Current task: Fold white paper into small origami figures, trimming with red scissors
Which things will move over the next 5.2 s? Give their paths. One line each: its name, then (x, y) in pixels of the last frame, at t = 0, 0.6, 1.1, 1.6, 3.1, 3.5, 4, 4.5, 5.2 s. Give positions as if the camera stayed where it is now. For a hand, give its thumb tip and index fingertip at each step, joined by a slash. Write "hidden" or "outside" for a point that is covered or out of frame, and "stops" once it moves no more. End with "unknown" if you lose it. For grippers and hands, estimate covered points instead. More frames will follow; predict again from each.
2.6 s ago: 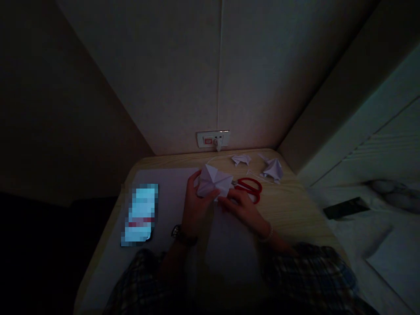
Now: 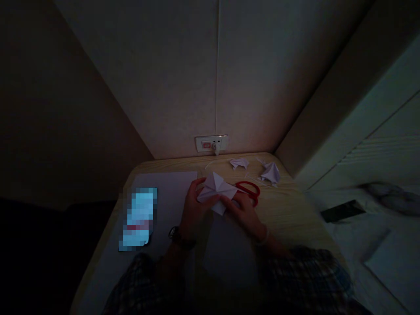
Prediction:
large white folded origami paper: (217, 192) (219, 192) (225, 197) (221, 200) (222, 116) (211, 123) (210, 133) (206, 145) (204, 152)
left hand: (212, 185)/(210, 179) (225, 198)/(213, 180) (225, 194)/(225, 194) (223, 194)/(223, 193) (212, 133)/(199, 115) (213, 139)/(207, 132) (211, 140)/(206, 133) (208, 141)/(204, 137) (206, 146)/(205, 147)
right hand: (217, 200)/(216, 193) (226, 192)/(224, 185) (224, 192)/(222, 187) (225, 192)/(223, 188) (224, 136)/(224, 145) (212, 140)/(221, 158) (217, 146)/(216, 151) (218, 139)/(212, 142) (221, 149)/(223, 157)

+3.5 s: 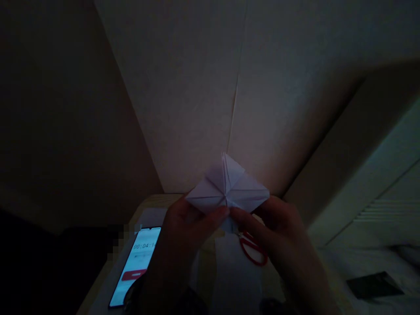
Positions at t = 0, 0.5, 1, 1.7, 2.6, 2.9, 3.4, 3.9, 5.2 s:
large white folded origami paper: (226, 190) (225, 197) (221, 209) (218, 212) (219, 200) (219, 200) (215, 198) (219, 201) (226, 217)
left hand: (228, 206)/(222, 195) (226, 206)/(222, 197) (223, 206)/(220, 201) (221, 208)/(219, 207) (221, 201)/(214, 191) (221, 202)/(213, 191) (219, 203)/(209, 188) (200, 194)/(194, 190) (226, 221)/(221, 210)
right hand: (228, 208)/(234, 223) (231, 210)/(229, 214) (232, 206)/(226, 205) (233, 212)/(235, 218) (229, 205)/(228, 205) (229, 207)/(227, 203) (225, 212)/(225, 205) (233, 208)/(230, 205) (242, 201)/(244, 187)

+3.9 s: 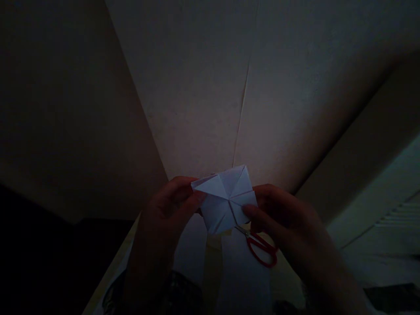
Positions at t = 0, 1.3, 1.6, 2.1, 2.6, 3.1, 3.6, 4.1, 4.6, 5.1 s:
large white folded origami paper: (227, 198) (235, 215) (237, 224) (235, 229) (234, 224) (228, 217) (226, 215) (230, 218) (233, 221) (235, 219)
left hand: (207, 190)/(201, 185) (235, 219)/(229, 207) (236, 219)/(231, 213) (237, 218)/(235, 210) (239, 226)/(233, 205) (232, 212)/(224, 199) (231, 209)/(222, 196) (236, 214)/(233, 201) stops
right hand: (242, 206)/(239, 203) (252, 198)/(254, 183) (250, 200)/(249, 187) (243, 203)/(242, 191) (244, 205)/(245, 194) (243, 205)/(241, 192) (247, 202)/(243, 193) (244, 202)/(246, 206) (244, 199)/(245, 203) (245, 199)/(247, 192)

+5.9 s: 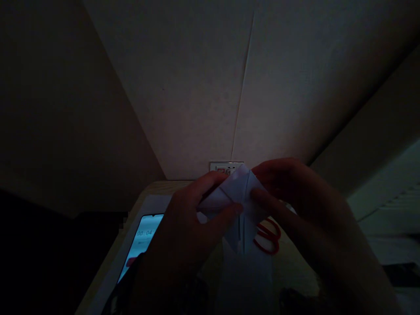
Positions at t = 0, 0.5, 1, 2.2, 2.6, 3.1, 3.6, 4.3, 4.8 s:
large white folded origami paper: (240, 203) (239, 206) (240, 206) (244, 210) (245, 207) (239, 196) (231, 189) (226, 186) (225, 188)
left hand: (242, 201)/(240, 191) (243, 205)/(240, 190) (245, 205)/(241, 192) (246, 204)/(244, 191) (249, 199)/(241, 187) (242, 191)/(237, 179) (234, 183)/(227, 176) (229, 179)/(218, 169) (231, 183)/(216, 171)
right hand: (249, 191)/(253, 181) (253, 190)/(253, 180) (253, 190)/(252, 180) (255, 190)/(251, 183) (251, 200)/(244, 177) (252, 198)/(255, 155) (255, 193)/(252, 190) (253, 214)/(242, 195) (256, 198)/(249, 203)

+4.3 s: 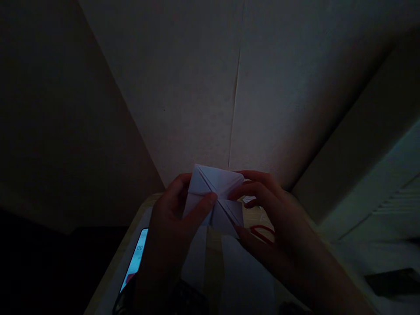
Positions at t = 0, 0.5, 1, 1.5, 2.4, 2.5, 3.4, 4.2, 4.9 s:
large white folded origami paper: (216, 197) (214, 199) (218, 202) (214, 203) (215, 201) (221, 202) (227, 209) (226, 201) (228, 208)
left hand: (218, 190)/(209, 182) (219, 194)/(207, 183) (221, 200)/(211, 187) (219, 201)/(210, 191) (219, 196)/(211, 185) (224, 201)/(215, 188) (234, 208)/(222, 193) (228, 199)/(212, 185) (234, 209)/(214, 190)
right hand: (241, 221)/(230, 205) (241, 207)/(235, 212) (241, 201)/(238, 207) (247, 198)/(243, 202) (235, 213)/(232, 216) (237, 209)/(236, 213) (239, 210)/(247, 181) (239, 211)/(241, 221) (237, 210)/(247, 229)

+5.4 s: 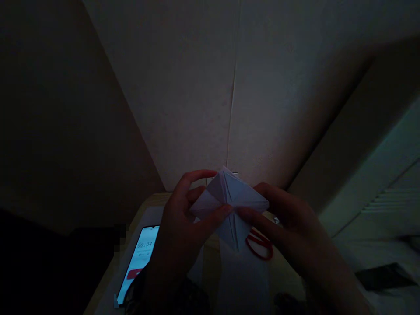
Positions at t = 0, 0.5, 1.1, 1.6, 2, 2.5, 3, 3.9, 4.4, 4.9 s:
large white folded origami paper: (230, 206) (237, 197) (230, 192) (231, 196) (222, 196) (223, 197) (219, 193) (234, 231) (224, 214) (222, 206)
left hand: (238, 202)/(216, 177) (228, 193)/(208, 172) (211, 187)/(209, 170) (210, 191)/(211, 184) (217, 189)/(206, 172) (216, 190)/(209, 178) (214, 190)/(201, 182) (230, 210)/(227, 212) (223, 197)/(216, 188) (219, 198)/(213, 180)
right hand: (235, 208)/(238, 212) (242, 198)/(245, 207) (254, 194)/(256, 185) (252, 196)/(251, 192) (248, 198)/(250, 204) (250, 197)/(251, 181) (247, 201)/(250, 207) (243, 204)/(250, 219) (236, 211)/(237, 211) (241, 206)/(243, 211)

